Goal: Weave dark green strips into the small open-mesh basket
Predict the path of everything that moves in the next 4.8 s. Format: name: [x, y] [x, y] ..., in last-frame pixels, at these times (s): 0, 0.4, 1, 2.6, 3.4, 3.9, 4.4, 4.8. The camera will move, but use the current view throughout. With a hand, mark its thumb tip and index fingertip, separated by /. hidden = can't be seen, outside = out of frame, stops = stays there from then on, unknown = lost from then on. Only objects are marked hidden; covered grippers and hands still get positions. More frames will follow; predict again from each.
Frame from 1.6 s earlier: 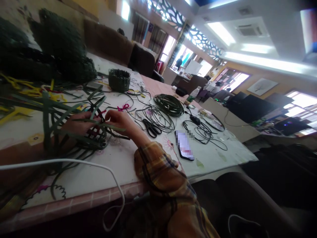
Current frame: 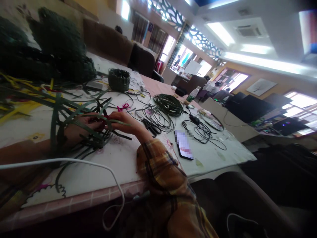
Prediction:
unfinished dark green open-mesh basket: [88, 127] [86, 127] [87, 126] hidden [99, 115] [95, 108] [97, 106] [99, 105]
right hand: [106, 127]/[107, 126] [103, 124]/[106, 126] [104, 119]/[112, 121] unknown

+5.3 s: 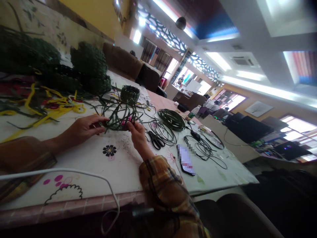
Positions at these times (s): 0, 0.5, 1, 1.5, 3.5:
unfinished dark green open-mesh basket: [118, 116] [117, 118] [115, 120] [113, 122] [110, 132]
left hand: [106, 129]/[109, 120] [105, 126]/[105, 126] [108, 132]/[107, 131] [108, 135]/[108, 133] [99, 139]/[98, 132]
right hand: [128, 122]/[125, 128] [123, 124]/[122, 129] [119, 126]/[120, 132] [116, 130]/[118, 136] [121, 138]/[125, 139]

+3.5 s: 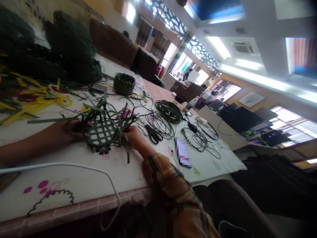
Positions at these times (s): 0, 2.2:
unfinished dark green open-mesh basket: [103, 128] [94, 121]
left hand: [90, 136]/[89, 127] [83, 122]/[84, 114]
right hand: [116, 134]/[119, 135] [118, 126]/[114, 123]

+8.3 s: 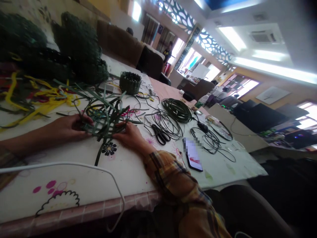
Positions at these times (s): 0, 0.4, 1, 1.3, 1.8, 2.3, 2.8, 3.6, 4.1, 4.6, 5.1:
unfinished dark green open-mesh basket: [104, 121] [103, 120] [103, 116] [104, 114] [104, 116] [104, 119] [107, 117] [109, 111] [107, 108] [110, 108] [111, 105]
left hand: [91, 133]/[91, 123] [93, 131]/[92, 123] [96, 126]/[90, 123] [95, 126]/[89, 122] [92, 126]/[88, 124] [92, 129]/[90, 124] [96, 127]/[90, 118] [94, 126]/[87, 116] [92, 125]/[94, 125] [92, 120]/[94, 118] [96, 117]/[95, 112]
right hand: [111, 136]/[116, 126] [110, 136]/[115, 126] [116, 128]/[118, 119] [117, 124]/[118, 129] [115, 124]/[116, 127] [118, 126]/[115, 127] [118, 129]/[113, 126] [119, 128]/[113, 126] [124, 123]/[118, 124] [125, 126]/[123, 129] [129, 126]/[130, 133]

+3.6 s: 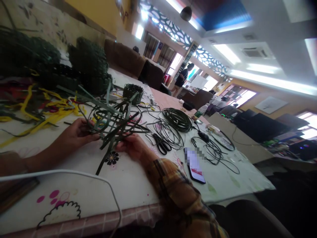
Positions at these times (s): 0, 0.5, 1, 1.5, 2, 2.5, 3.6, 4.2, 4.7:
left hand: [99, 135]/[92, 125] [97, 134]/[99, 134] [98, 130]/[99, 128] [102, 127]/[101, 122] [109, 135]/[108, 129] [110, 137]/[110, 128] [110, 136]/[110, 133] [108, 133]/[105, 132] [106, 132]/[102, 133]
right hand: [121, 137]/[116, 135] [126, 132]/[120, 133] [127, 135]/[126, 138] [131, 135]/[132, 142] [119, 134]/[119, 127] [118, 128]/[116, 129] [116, 128]/[117, 128] [114, 130]/[116, 133] [113, 129]/[116, 131]

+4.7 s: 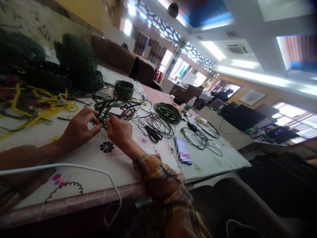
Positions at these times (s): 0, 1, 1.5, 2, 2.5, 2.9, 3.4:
unfinished dark green open-mesh basket: [111, 111] [110, 111] [106, 110] [104, 106] [108, 110] [107, 112] [111, 109]
left hand: [101, 123]/[97, 124] [105, 126]/[104, 123] [99, 121]/[94, 114] [94, 117]/[92, 107] [100, 123]/[99, 113] [102, 125]/[102, 119] [95, 118]/[99, 112]
right hand: [107, 121]/[110, 124] [108, 123]/[108, 125] [109, 124]/[108, 124] [104, 130]/[107, 123] [114, 120]/[116, 117] [113, 120]/[119, 124] [121, 116]/[127, 122]

